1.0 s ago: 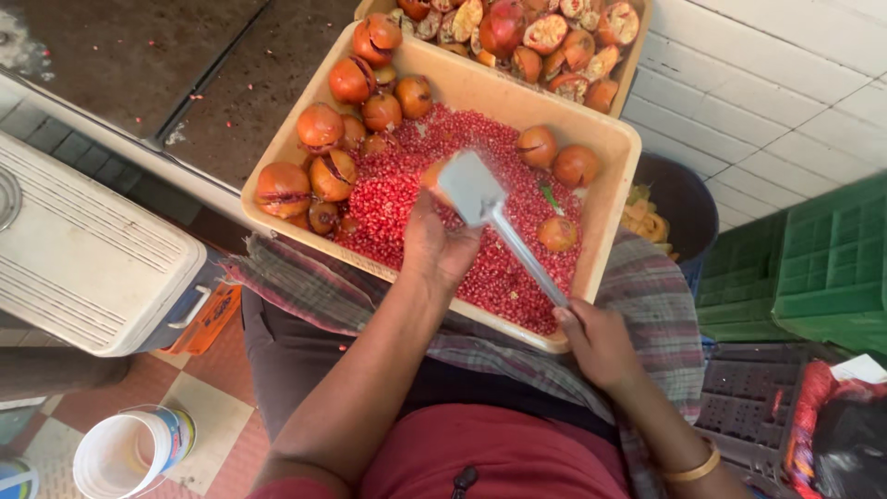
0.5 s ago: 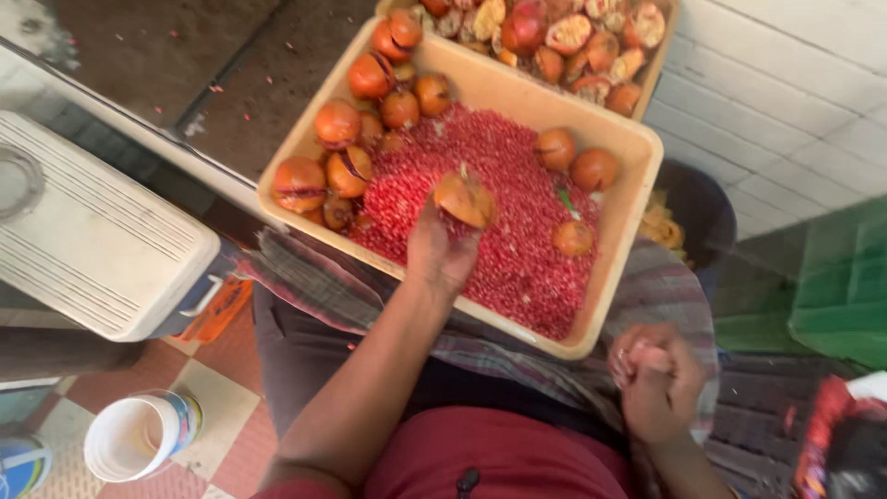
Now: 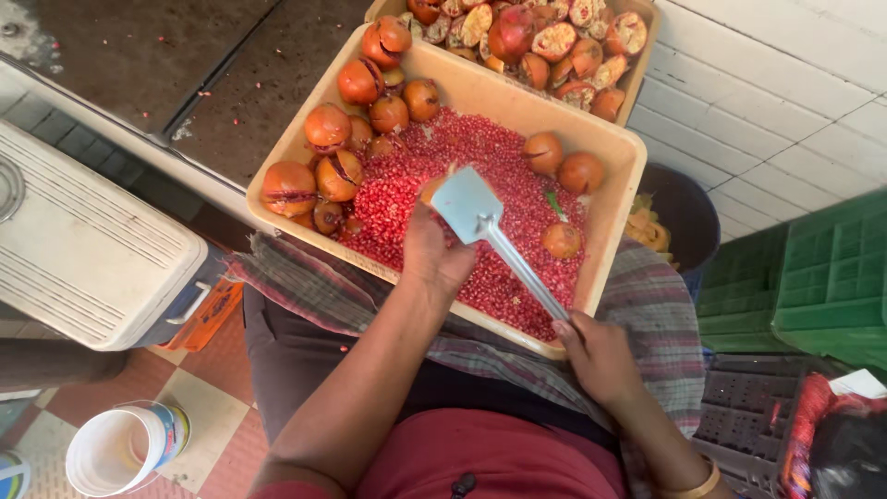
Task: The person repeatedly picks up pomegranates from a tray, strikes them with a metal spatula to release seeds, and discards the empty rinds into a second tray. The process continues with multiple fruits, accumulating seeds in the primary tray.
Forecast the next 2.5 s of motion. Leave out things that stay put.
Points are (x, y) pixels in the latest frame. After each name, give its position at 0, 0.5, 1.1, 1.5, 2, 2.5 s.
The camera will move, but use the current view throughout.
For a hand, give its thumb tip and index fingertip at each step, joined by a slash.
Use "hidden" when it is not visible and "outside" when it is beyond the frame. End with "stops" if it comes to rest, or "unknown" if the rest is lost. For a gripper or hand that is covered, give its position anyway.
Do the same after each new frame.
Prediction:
metal spatula: (493, 234) (527, 221) (568, 205) (542, 219) (512, 236) hidden
orange pomegranate half: (431, 193) (449, 213) (460, 199) (461, 193) (446, 171) (450, 194)
left hand: (426, 190)/(445, 182) (406, 198)/(443, 181) (411, 193)/(449, 181) (414, 187)/(449, 177) (421, 180)/(460, 172) (418, 186)/(440, 170)
right hand: (582, 341)/(578, 342) (610, 338)/(592, 338) (595, 334)/(589, 336) (623, 339)/(609, 341) (594, 334)/(592, 340) (650, 349)/(631, 356)

